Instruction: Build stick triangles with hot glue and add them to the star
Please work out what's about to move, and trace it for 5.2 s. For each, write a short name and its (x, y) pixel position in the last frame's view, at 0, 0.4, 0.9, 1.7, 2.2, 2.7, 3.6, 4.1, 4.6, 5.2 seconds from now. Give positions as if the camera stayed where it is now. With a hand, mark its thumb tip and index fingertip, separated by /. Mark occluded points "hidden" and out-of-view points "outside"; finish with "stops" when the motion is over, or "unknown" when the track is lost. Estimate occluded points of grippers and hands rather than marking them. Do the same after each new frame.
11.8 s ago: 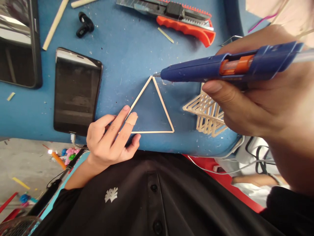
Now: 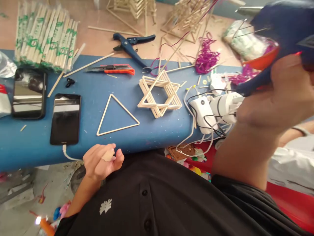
blue hot glue gun: (287, 33) (233, 61) (198, 70) (206, 66) (188, 65) (186, 67) stops
left hand: (116, 148)/(112, 158) (121, 145)/(120, 158) (115, 144)/(115, 155) (119, 142)/(121, 150) (120, 143)/(123, 146) (114, 142)/(114, 145) (112, 135)/(99, 120) (112, 133)/(100, 118) unknown
right hand: (281, 61)/(269, 48) (214, 71)/(221, 71) (186, 76)/(190, 78) (197, 71)/(198, 73) (178, 72)/(183, 75) (196, 88)/(200, 86) (139, 127)/(138, 120) (139, 125)/(138, 120) (147, 130)/(144, 125) (172, 106)/(168, 104)

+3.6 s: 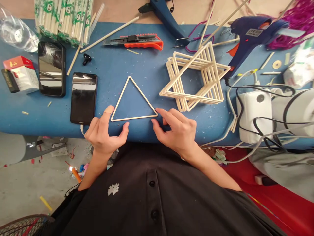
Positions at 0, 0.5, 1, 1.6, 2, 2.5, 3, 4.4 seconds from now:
layered wooden stick star: (195, 79) (195, 79) (195, 79) (199, 78) (159, 107) (103, 132) (151, 159) (155, 158)
orange utility knife: (135, 42) (135, 42) (135, 42) (135, 42) (135, 42) (135, 42) (201, 80) (180, 163)
right hand: (156, 118)/(155, 110) (156, 117)/(155, 110) (165, 124)/(162, 119) (208, 98)/(202, 95) (187, 140)/(171, 136) (144, 46)/(134, 34) (186, 104)/(186, 92) (174, 169)/(179, 160)

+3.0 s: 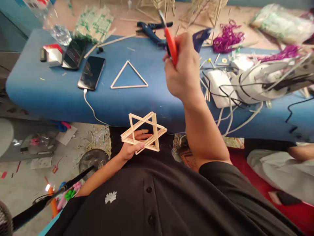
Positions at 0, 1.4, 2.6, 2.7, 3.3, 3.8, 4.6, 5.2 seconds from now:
layered wooden stick star: (144, 132) (149, 137) (151, 138) (152, 138) (154, 138) (158, 141) (163, 147) (165, 149)
orange utility knife: (170, 41) (171, 136) (174, 138) (174, 138) (178, 136) (195, 134) (180, 136) (188, 127)
left hand: (144, 144)/(147, 131) (151, 153)/(154, 140) (156, 155)/(158, 141) (156, 156)/(159, 142) (153, 153)/(157, 142) (157, 151)/(160, 142) (162, 161)/(163, 152) (163, 163)/(163, 154)
right hand: (165, 63)/(164, 53) (165, 139)/(171, 137) (169, 139)/(174, 141) (169, 139)/(174, 141) (175, 134)/(183, 138) (192, 139)/(196, 143) (174, 136)/(191, 136) (180, 127)/(199, 130)

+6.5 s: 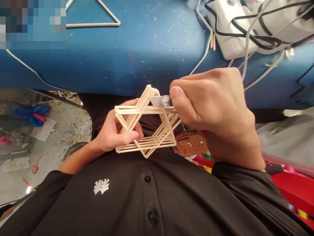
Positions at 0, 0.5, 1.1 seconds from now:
left hand: (142, 136)/(144, 102) (148, 138)/(146, 100) (144, 135)/(143, 99)
right hand: (170, 89)/(191, 103) (168, 91)/(190, 105) (172, 75)/(181, 95)

